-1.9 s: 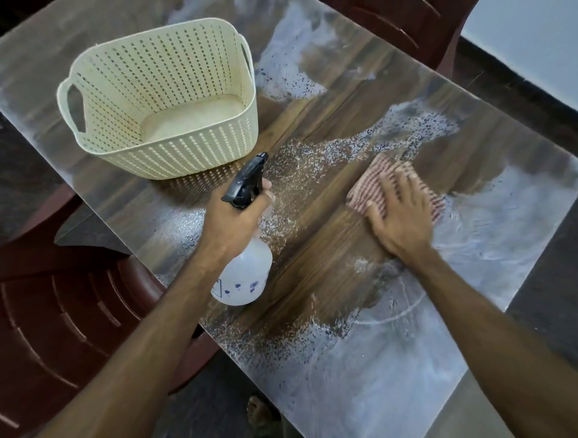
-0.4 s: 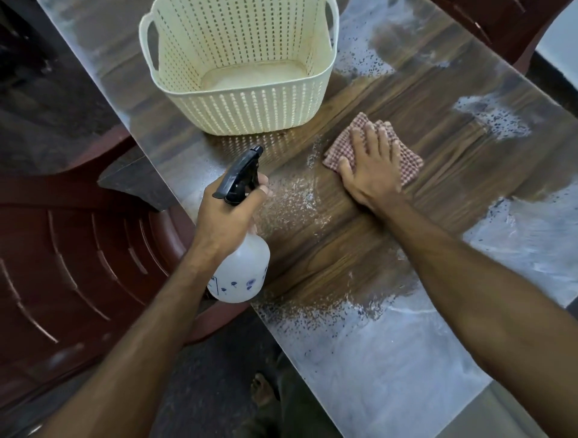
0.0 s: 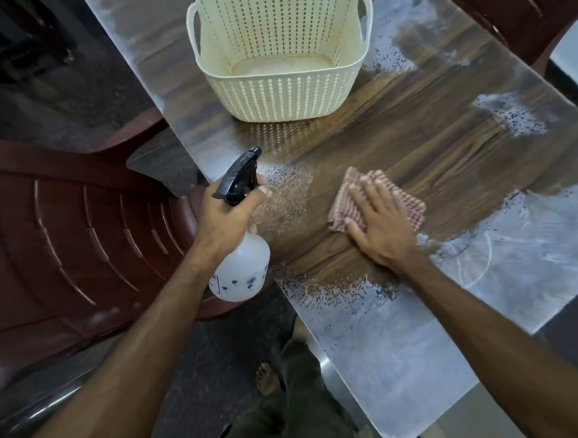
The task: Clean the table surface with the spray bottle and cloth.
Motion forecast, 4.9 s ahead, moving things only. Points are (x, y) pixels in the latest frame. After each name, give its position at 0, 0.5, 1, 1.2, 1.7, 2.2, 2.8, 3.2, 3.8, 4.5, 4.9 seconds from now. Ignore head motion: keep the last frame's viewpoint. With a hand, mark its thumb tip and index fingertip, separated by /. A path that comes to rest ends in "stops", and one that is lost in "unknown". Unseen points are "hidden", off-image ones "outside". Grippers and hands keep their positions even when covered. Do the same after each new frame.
white spray bottle with black trigger: (241, 248) (209, 280) (194, 306) (192, 309) (191, 343) (202, 379) (230, 398) (252, 411) outside (305, 417) (341, 387)
red checkered cloth: (376, 202) (323, 217) (271, 181) (281, 234) (274, 228) (336, 259) (380, 288) (421, 350) (439, 377) (464, 349) (427, 354)
left hand: (265, 187)/(261, 183) (229, 217)/(229, 212) (214, 241)/(214, 235) (213, 242)/(212, 236) (215, 275)/(216, 266) (238, 313)/(238, 302) (270, 339)/(271, 325) (300, 356)/(300, 344) (342, 398)/(340, 381) (363, 371)/(364, 360) (413, 353)/(403, 353)
right hand: (347, 217)/(353, 185) (294, 236)/(298, 202) (243, 197)/(241, 168) (260, 258)/(249, 227) (245, 247)/(247, 214) (303, 266)/(314, 232) (347, 289)/(362, 257) (386, 350)/(401, 314) (407, 374)/(421, 338) (436, 340)/(457, 313) (393, 354)/(409, 321)

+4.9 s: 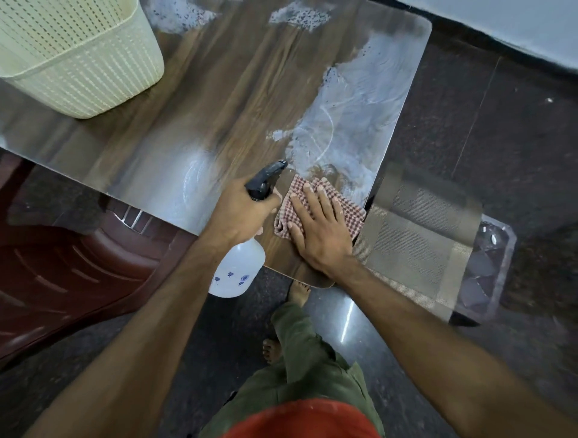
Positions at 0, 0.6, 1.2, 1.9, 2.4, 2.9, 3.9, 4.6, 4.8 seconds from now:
white spray bottle with black trigger: (239, 252) (265, 215) (256, 199) (226, 207) (223, 181) (243, 150) (277, 122) (279, 95) (284, 87)
red checkered cloth: (319, 211) (322, 206) (323, 204) (348, 165) (320, 165) (299, 151) (362, 95) (349, 76) (338, 106)
left hand: (274, 196)/(272, 202) (303, 162)/(293, 169) (286, 142)/(285, 153) (253, 148)/(251, 146) (247, 123)/(247, 121) (267, 97)/(269, 92) (304, 73)/(306, 71) (306, 49)/(310, 46) (317, 42)/(319, 40)
right hand: (293, 224)/(298, 197) (297, 218)/(301, 192) (299, 217)/(304, 193) (324, 174)/(329, 150) (297, 180)/(296, 157) (276, 170)/(274, 147) (337, 100)/(347, 80) (322, 82)/(331, 62) (315, 116)/(318, 101)

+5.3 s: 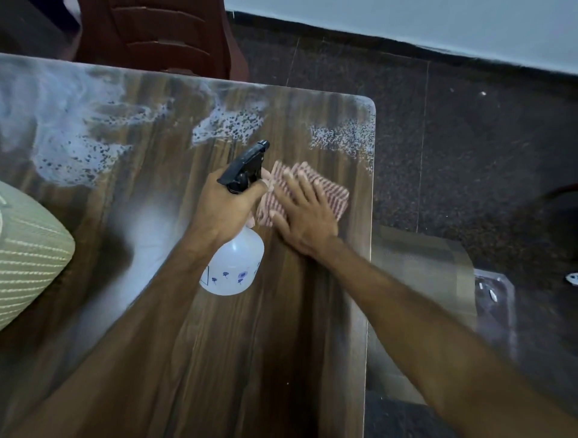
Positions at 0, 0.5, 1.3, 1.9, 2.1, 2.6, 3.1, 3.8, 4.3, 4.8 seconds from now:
white spray bottle with black trigger: (233, 244) (248, 227) (252, 210) (234, 216) (225, 221) (201, 233) (173, 241) (145, 257) (117, 287) (118, 300)
red checkered cloth: (303, 194) (343, 148) (318, 138) (310, 118) (304, 151) (310, 142) (228, 134) (179, 155) (167, 105) (135, 176)
left hand: (264, 179)/(267, 176) (274, 164)/(276, 161) (272, 147)/(273, 144) (248, 154)/(249, 151) (235, 155)/(237, 156) (198, 169)/(202, 176) (170, 175)/(171, 171) (134, 191)/(134, 190) (96, 222)/(101, 221) (93, 234)/(101, 231)
right hand: (276, 210)/(279, 182) (319, 154)/(328, 131) (294, 153)/(295, 127) (286, 128)/(290, 104) (284, 170)/(280, 145) (287, 155)/(289, 132) (205, 154)/(203, 128) (158, 179)/(150, 152) (140, 120)/(146, 97) (112, 203)/(98, 182)

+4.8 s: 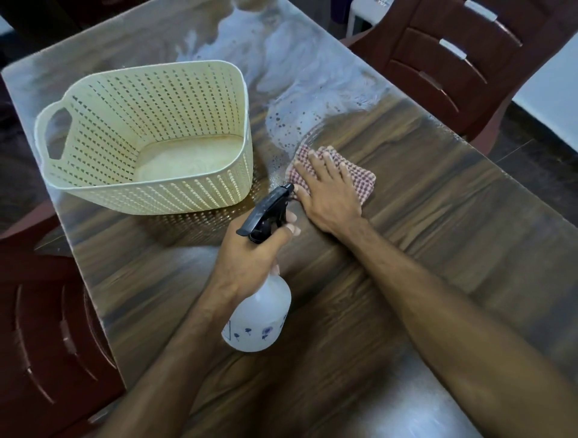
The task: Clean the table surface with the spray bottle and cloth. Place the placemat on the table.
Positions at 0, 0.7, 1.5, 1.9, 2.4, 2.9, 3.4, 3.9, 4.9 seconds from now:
white spray bottle with black trigger: (258, 294) (162, 312) (4, 89) (121, 155) (131, 163) (121, 154) stops
red checkered cloth: (331, 177) (335, 214) (135, 60) (190, 134) (179, 161) (168, 160) stops
left hand: (294, 225)/(295, 222) (176, 223)/(189, 211) outside (128, 107)/(110, 96) (123, 160)/(109, 113) (45, 159)/(34, 124) (283, 317)/(291, 286) outside outside/(436, 435)
right hand: (297, 186)/(300, 160) (348, 179)/(323, 186) outside/(132, 42) (171, 116)/(191, 124) (165, 142)/(187, 134) (142, 127)/(160, 129) (386, 319)/(379, 316) outside outside

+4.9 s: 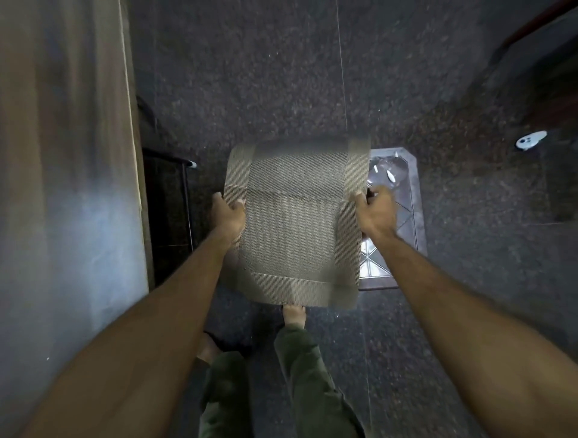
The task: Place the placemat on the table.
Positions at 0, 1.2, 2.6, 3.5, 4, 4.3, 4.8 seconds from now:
grey-beige woven placemat: (296, 221) (204, 165) outside outside outside stops
left hand: (239, 199)/(222, 195) outside outside outside outside outside outside
right hand: (356, 190)/(363, 196) (356, 54)/(370, 24) (118, 265)/(102, 273) (103, 247)/(97, 242) outside/(24, 239) outside outside

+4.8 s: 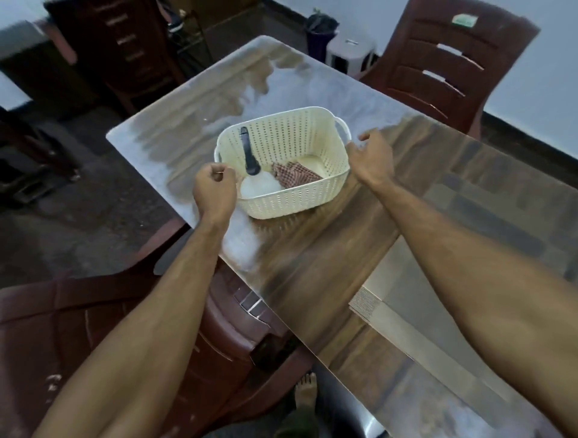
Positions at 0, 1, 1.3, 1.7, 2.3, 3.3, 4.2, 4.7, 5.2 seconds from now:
white spray bottle with black trigger: (258, 182) (281, 205) (364, 250) (560, 362) outside outside outside stops
red checkered cloth: (294, 175) (329, 203) (417, 260) outside outside outside outside stops
cream perforated plastic basket: (284, 163) (315, 188) (391, 228) (565, 333) outside outside outside stops
left hand: (228, 168)/(231, 168) (242, 168)/(249, 175) (330, 201)/(336, 217) (537, 293)/(550, 312) outside (577, 421)/outside outside (509, 361)/(505, 352) (423, 323)/(413, 311)
right hand: (348, 140)/(360, 138) (388, 148)/(389, 164) (511, 219)/(519, 242) outside outside outside outside (573, 398)/(574, 384) (514, 341)/(515, 350)

